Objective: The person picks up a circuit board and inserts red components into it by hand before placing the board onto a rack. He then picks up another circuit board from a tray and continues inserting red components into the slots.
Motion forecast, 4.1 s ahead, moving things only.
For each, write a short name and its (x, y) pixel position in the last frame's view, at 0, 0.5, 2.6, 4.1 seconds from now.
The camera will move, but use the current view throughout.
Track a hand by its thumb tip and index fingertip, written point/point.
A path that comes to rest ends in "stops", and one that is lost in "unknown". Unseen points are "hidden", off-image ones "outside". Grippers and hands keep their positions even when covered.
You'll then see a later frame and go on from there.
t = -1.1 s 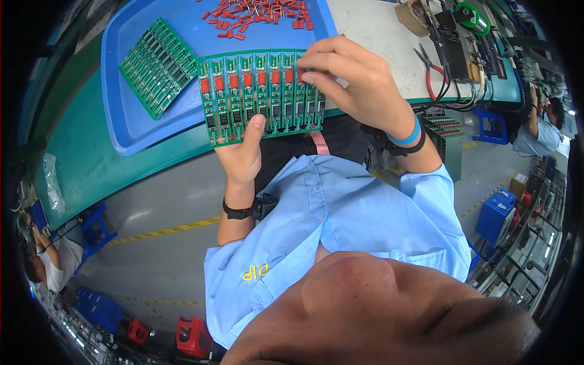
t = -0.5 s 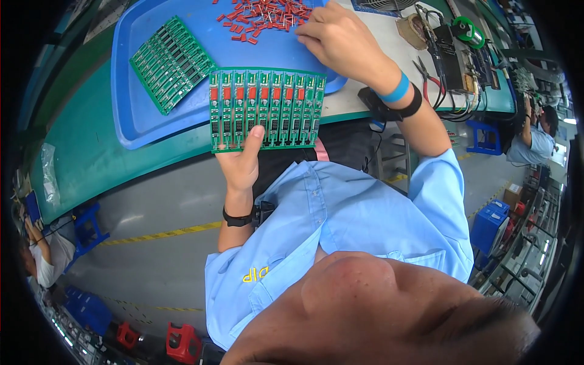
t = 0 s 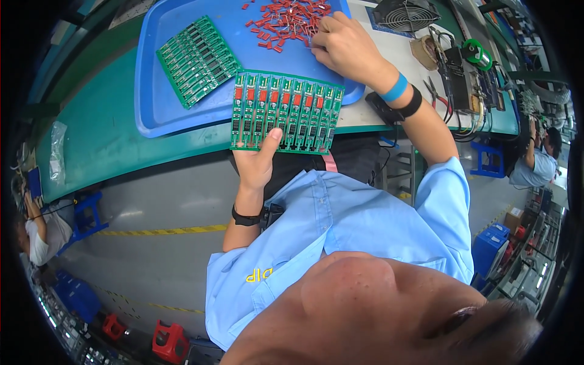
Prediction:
green circuit board panel with red components: (287, 112) (293, 104) (291, 104) (275, 114)
small red component: (319, 102) (328, 91) (325, 91) (316, 101)
left hand: (276, 129)/(262, 106) (284, 122)/(273, 98) (283, 124)/(264, 95) (264, 133)/(246, 105)
right hand: (318, 45)/(316, 38) (361, 72)/(357, 60) unknown

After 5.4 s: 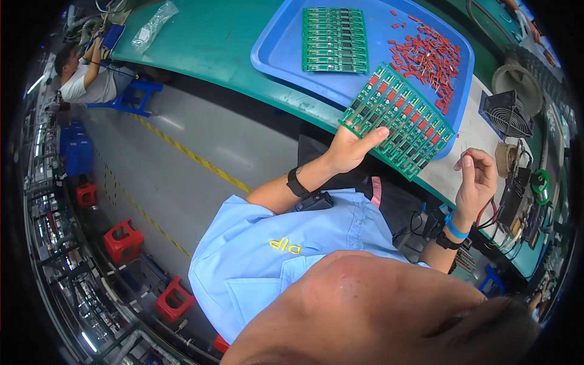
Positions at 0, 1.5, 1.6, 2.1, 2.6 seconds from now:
small red component: (436, 139) (425, 136) (426, 137) (425, 137) (415, 129)
small red component: (461, 162) (438, 151) (438, 151) (439, 150) (443, 146)
left hand: (386, 130)/(391, 108) (374, 130)/(376, 101) (375, 131)/(377, 101) (374, 131)/(376, 101) (371, 124)/(374, 96)
right hand: (467, 158)/(469, 152) (441, 159)/(442, 152) stops

